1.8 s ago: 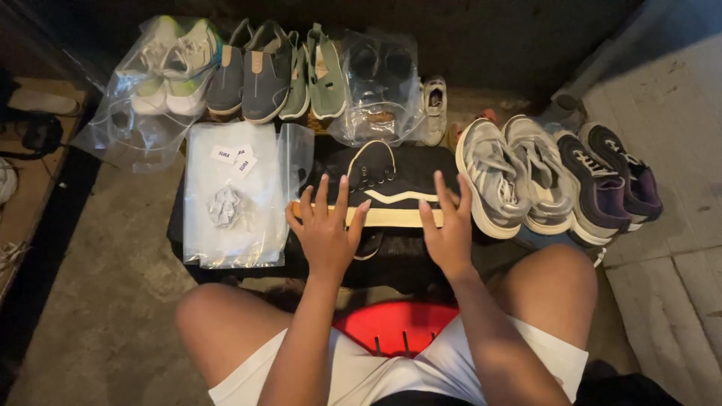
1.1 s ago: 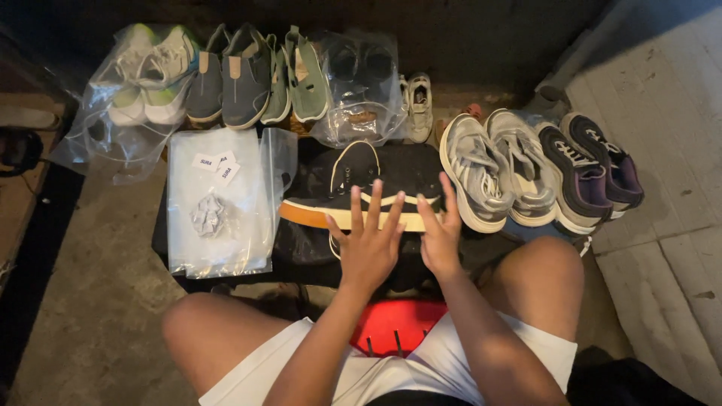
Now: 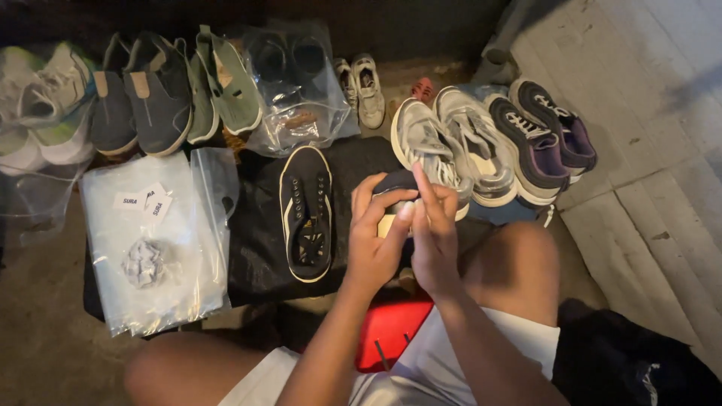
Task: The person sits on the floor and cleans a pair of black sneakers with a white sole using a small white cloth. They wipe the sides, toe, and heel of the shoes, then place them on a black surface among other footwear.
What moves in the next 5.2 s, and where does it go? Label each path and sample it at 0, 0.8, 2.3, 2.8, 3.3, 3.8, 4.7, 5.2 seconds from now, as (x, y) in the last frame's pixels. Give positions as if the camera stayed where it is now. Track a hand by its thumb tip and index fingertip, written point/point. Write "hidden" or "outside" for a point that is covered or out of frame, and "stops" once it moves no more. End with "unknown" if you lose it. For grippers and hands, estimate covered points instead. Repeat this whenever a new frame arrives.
black laced sneaker with white stripe and cream sole: (400, 194) (402, 213) (398, 212) (406, 216) (403, 221) (404, 225) (382, 218) (357, 210)
left hand: (409, 210)/(412, 192) (376, 206)/(385, 191) (395, 234)/(405, 206) (387, 241)/(402, 210) (400, 251)/(405, 217) (420, 252)/(403, 216) (424, 228)/(399, 185) (333, 217)/(311, 186)
right hand: (422, 207)/(422, 167) (411, 223)/(415, 172) (426, 226)/(417, 200) (438, 228)/(423, 195) (440, 227)/(426, 193) (427, 248)/(422, 201) (422, 223)/(430, 184) (363, 246)/(382, 172)

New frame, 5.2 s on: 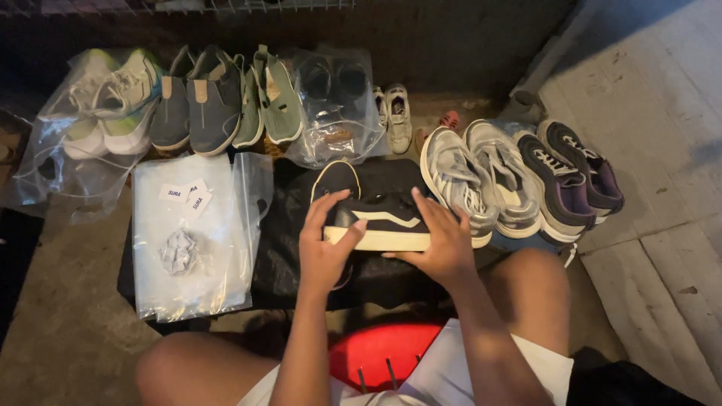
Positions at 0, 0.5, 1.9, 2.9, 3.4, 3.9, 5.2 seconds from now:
black laced sneaker with white stripe and cream sole: (386, 221) (391, 224) (413, 218) (429, 217) (429, 218) (418, 215) (416, 221)
left hand: (365, 224)/(348, 193) (380, 239)/(355, 201) (384, 223)/(375, 209) (422, 232)/(411, 194) (406, 240)/(391, 202) (392, 233)/(373, 212) (426, 244)/(339, 214)
right hand: (386, 257)/(413, 188) (404, 249)/(400, 212) (451, 218)/(503, 189) (467, 219)/(492, 227) (482, 218)/(499, 221) (441, 221)/(442, 200) (493, 230)/(526, 214)

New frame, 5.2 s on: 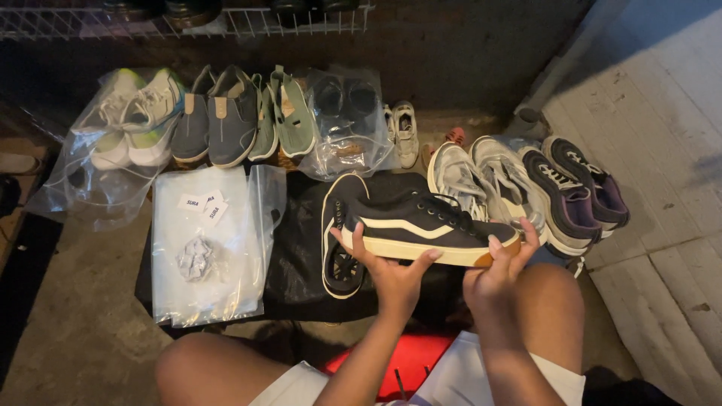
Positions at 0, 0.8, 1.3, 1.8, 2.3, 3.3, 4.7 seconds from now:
black laced sneaker with white stripe and cream sole: (425, 230) (401, 223) (408, 224) (417, 220) (427, 229) (414, 218) (421, 224)
left hand: (435, 252)/(351, 222) (407, 232)/(340, 217) (424, 234)/(366, 207) (410, 230)/(366, 190) (403, 246)/(379, 212) (392, 235)/(363, 212) (416, 229)/(372, 186)
right hand: (501, 240)/(532, 224) (445, 238)/(480, 204) (490, 232)/(495, 218) (502, 229)/(502, 232) (509, 224)/(505, 224) (467, 230)/(487, 206) (492, 226)/(507, 206)

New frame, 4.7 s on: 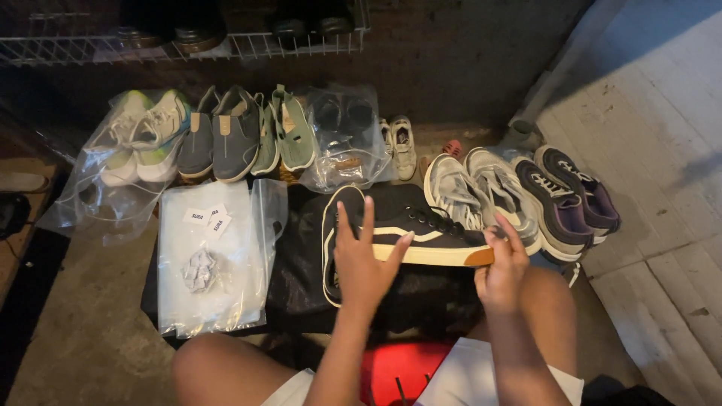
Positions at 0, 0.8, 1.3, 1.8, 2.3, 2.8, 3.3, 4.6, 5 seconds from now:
black laced sneaker with white stripe and cream sole: (417, 235) (422, 238) (413, 231) (406, 226) (408, 226) (402, 226) (400, 228) (403, 192) (403, 192)
left hand: (413, 239)/(370, 198) (407, 253)/(379, 217) (397, 248)/(367, 215) (406, 251)/(365, 229) (419, 262)/(384, 242) (427, 268)/(413, 244) (416, 247)/(386, 223) (391, 191)/(358, 171) (425, 189)/(456, 226)
right hand: (486, 235)/(500, 216) (445, 242)/(446, 226) (467, 233)/(500, 208) (433, 240)/(460, 210) (410, 229)/(434, 195) (408, 233)/(413, 199) (411, 241)/(420, 211) (414, 183)/(426, 149) (484, 113)/(485, 66)

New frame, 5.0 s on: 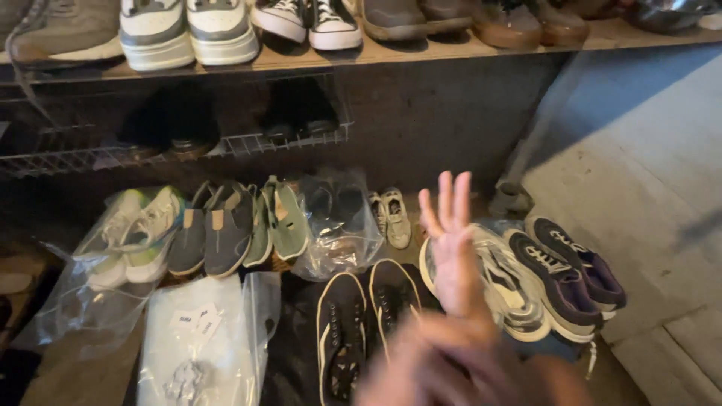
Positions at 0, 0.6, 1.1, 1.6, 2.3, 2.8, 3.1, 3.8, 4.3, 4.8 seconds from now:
black laced sneaker with white stripe and cream sole: (397, 304) (397, 304) (397, 304) (397, 304) (381, 322) (382, 328) (381, 328) (379, 321) (384, 322) (378, 317)
right hand: (469, 230)/(464, 177) (505, 235)/(496, 172) (520, 250)/(503, 186) (416, 311)/(414, 294) (409, 337)/(406, 318) (405, 329)/(401, 327) (404, 329)/(398, 323) (406, 329)/(404, 327) (407, 324)/(407, 322) (409, 327)/(408, 329)

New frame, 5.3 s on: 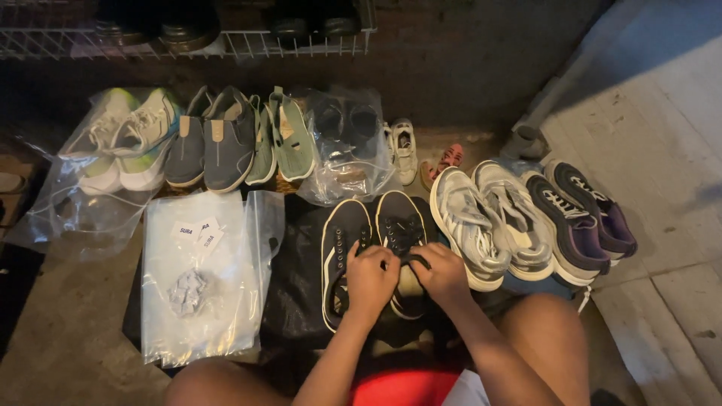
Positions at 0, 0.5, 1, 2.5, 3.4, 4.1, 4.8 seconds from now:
black laced sneaker with white stripe and cream sole: (402, 250) (403, 248) (400, 251) (402, 246) (399, 275) (417, 269) (401, 222)
left hand: (393, 256)/(392, 264) (404, 272)/(403, 255) (403, 268)/(397, 264) (390, 281)/(387, 263) (354, 263)/(342, 218) (444, 338)/(414, 252) (404, 251)/(378, 224)
right hand: (412, 258)/(408, 255) (411, 261)/(408, 261) (410, 261)/(408, 259) (393, 287)/(408, 230) (447, 308)/(474, 226) (444, 199)/(441, 179) (415, 277)/(419, 238)

